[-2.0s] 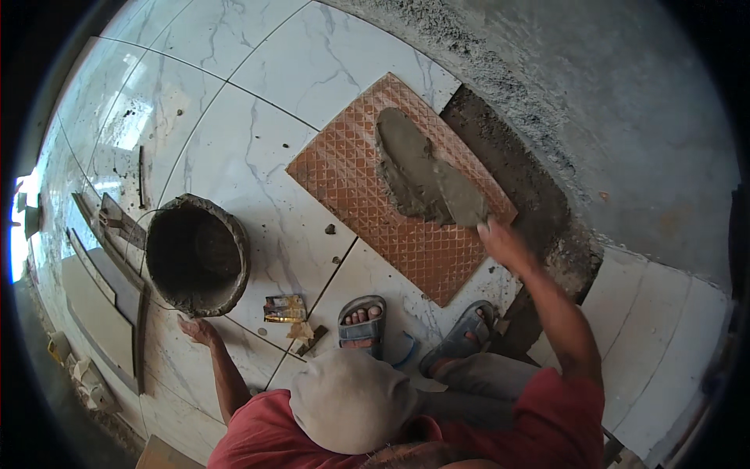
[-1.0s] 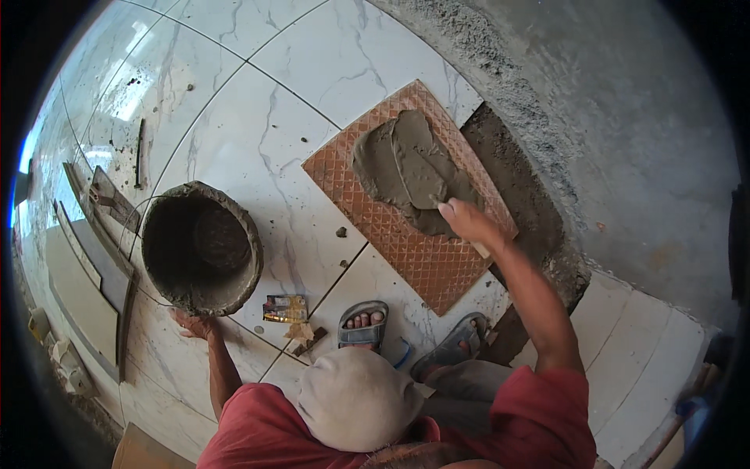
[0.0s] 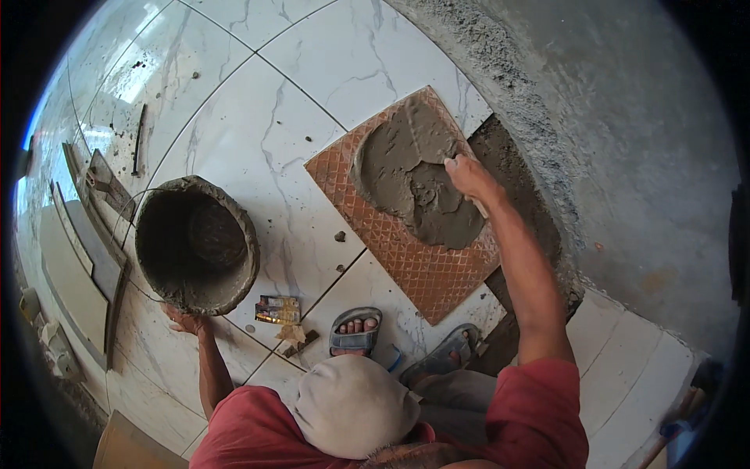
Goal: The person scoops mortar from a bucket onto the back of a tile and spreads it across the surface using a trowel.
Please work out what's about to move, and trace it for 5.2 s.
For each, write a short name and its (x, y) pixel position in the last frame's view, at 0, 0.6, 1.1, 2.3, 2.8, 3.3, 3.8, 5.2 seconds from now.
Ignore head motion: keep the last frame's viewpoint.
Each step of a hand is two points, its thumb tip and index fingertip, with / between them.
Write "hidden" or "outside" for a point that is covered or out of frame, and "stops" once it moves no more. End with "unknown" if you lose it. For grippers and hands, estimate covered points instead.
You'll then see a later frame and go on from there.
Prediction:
pointed trowel with wooden handle: (443, 150) (447, 182) (430, 252) (463, 241) (425, 164) (429, 234) (404, 201) (440, 229)
right hand: (447, 162)/(456, 165) (455, 193)/(456, 214) (438, 269)/(435, 276) (463, 248)/(452, 260) (429, 169)/(425, 188) (434, 247)/(434, 260) (409, 213)/(422, 222) (456, 232)/(466, 233)

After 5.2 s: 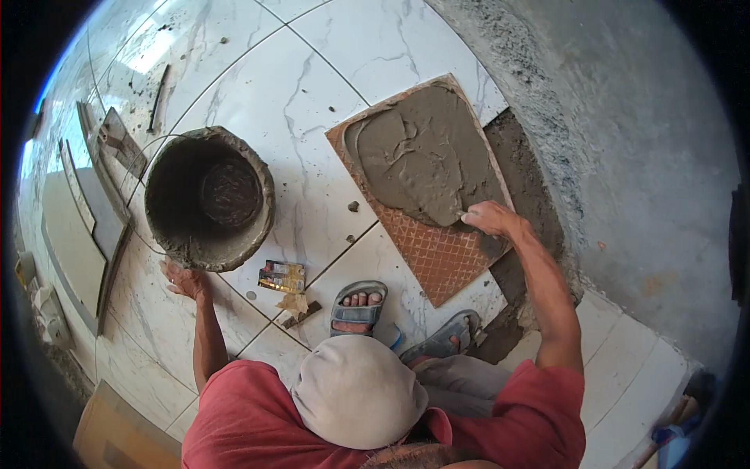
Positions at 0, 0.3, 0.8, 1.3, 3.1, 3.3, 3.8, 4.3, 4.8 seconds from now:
pointed trowel with wooden handle: (451, 211) (457, 217) (458, 253) (476, 205) (485, 210) (468, 249) (495, 222) (476, 214) (458, 251)
left hand: (190, 255)/(167, 253) (189, 257)/(165, 255) (187, 258)/(163, 256) (160, 281)/(153, 264) (185, 262)/(160, 258) (187, 253)/(164, 252) (159, 284)/(160, 263) (176, 260)/(156, 259) (162, 279)/(151, 269)
right hand: (467, 215)/(476, 217) (476, 226)/(485, 223) (476, 257)/(484, 251) (487, 213)/(493, 227) (495, 224)/(503, 225) (484, 252)/(490, 255) (503, 235)/(508, 247) (483, 227)/(490, 227) (480, 257)/(481, 254)

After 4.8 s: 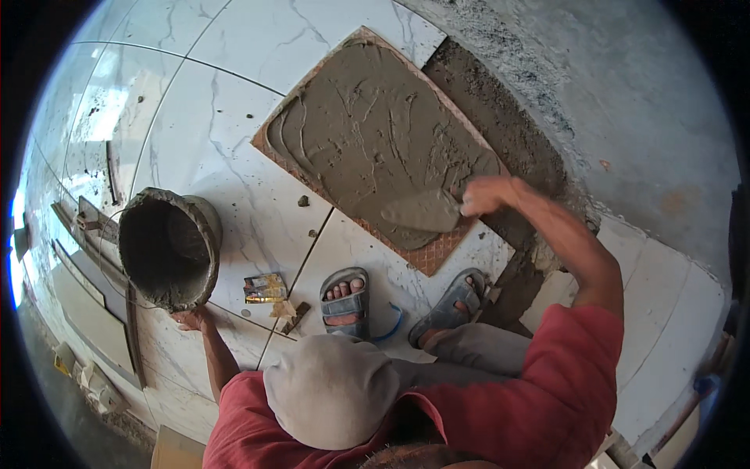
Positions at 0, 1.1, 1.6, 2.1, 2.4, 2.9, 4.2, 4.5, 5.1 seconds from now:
pointed trowel with wooden handle: (445, 211) (502, 204) (401, 144) (439, 139) (408, 99) (461, 228) (453, 230) (472, 232) (492, 193)
left hand: (183, 311)/(170, 306) (177, 321)/(168, 312) (200, 292)/(182, 297) (190, 294)/(172, 301) (204, 306)/(193, 307) (264, 298)/(250, 287) (277, 288)/(268, 275) (276, 291)/(267, 278) (278, 278)/(270, 265)
right hand: (470, 213)/(472, 208) (499, 218)/(498, 234) (402, 159)/(407, 181) (454, 153)/(463, 164) (413, 102)/(425, 117) (473, 240)/(482, 236) (473, 233)/(473, 223) (495, 235)/(494, 225) (494, 214)/(500, 211)

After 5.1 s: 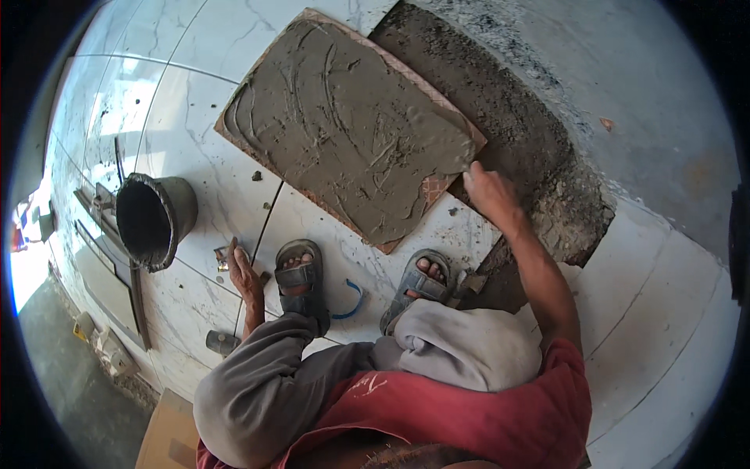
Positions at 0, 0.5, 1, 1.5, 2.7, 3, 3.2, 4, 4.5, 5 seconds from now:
pointed trowel with wooden handle: (461, 161) (445, 166) (500, 189) (484, 194) (423, 166) (356, 177) (330, 106) (361, 37) (380, 52) (282, 166)
left hand: (237, 251)/(235, 240) (239, 248)/(235, 237) (235, 256)/(232, 243) (235, 256)/(232, 243) (237, 256)/(234, 243) (243, 260)/(240, 249) (240, 267)/(235, 255) (237, 279)/(235, 266) (237, 270)/(235, 256) (248, 260)/(249, 256)
right hand: (463, 184)/(473, 181) (457, 187)/(465, 185) (507, 208)/(513, 211) (493, 211)/(502, 209) (428, 185)/(431, 197) (374, 189)/(381, 202) (346, 125)/(359, 133) (364, 43)/(378, 58) (376, 61)/(395, 69) (305, 169)/(319, 161)

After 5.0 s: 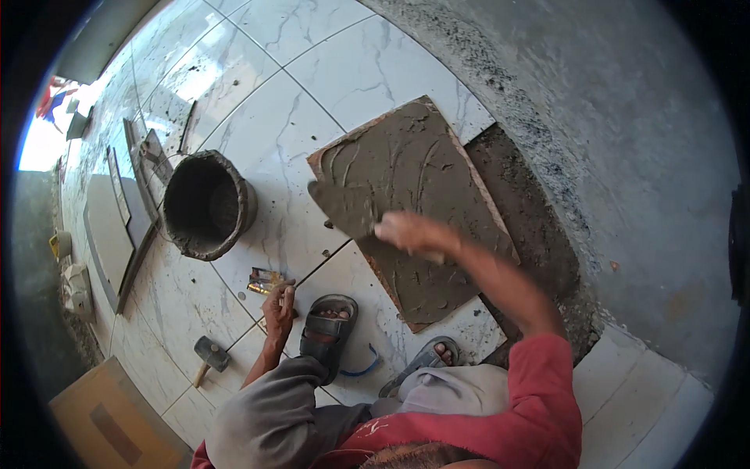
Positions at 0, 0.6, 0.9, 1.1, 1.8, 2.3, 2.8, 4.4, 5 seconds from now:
pointed trowel with wooden handle: (361, 220) (493, 370) (476, 401) (493, 385) (521, 260) (525, 249) (479, 248) (428, 277) (340, 235)
large tile with brown waffle-patterned back: (414, 211) (414, 211) (414, 211) (414, 211) (424, 209) (421, 207) (384, 201) (339, 202) (339, 202)
left hand: (288, 287)/(288, 284) (310, 134)/(307, 126) (328, 129)/(324, 125) (327, 132)/(322, 127) (332, 134)/(328, 135) (332, 132)/(322, 130) (327, 167)/(318, 146) (359, 248)/(388, 234) outside/(278, 444)
right hand: (383, 233)/(393, 230) (469, 380)/(474, 383) (464, 402)/(464, 408) (476, 389)/(480, 394) (505, 271)/(516, 266) (512, 262)/(522, 256) (471, 265)/(476, 256) (427, 311)/(438, 299) (319, 324)/(332, 300)

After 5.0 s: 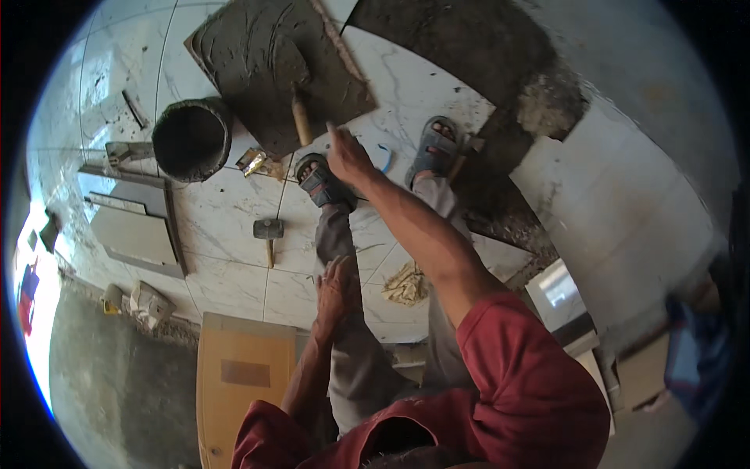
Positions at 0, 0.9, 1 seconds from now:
left hand: (359, 280)/(350, 258) (350, 325)/(332, 305) (346, 326)/(329, 307)
right hand: (335, 151)/(335, 129) (404, 309)/(422, 291) (399, 309)/(416, 290)

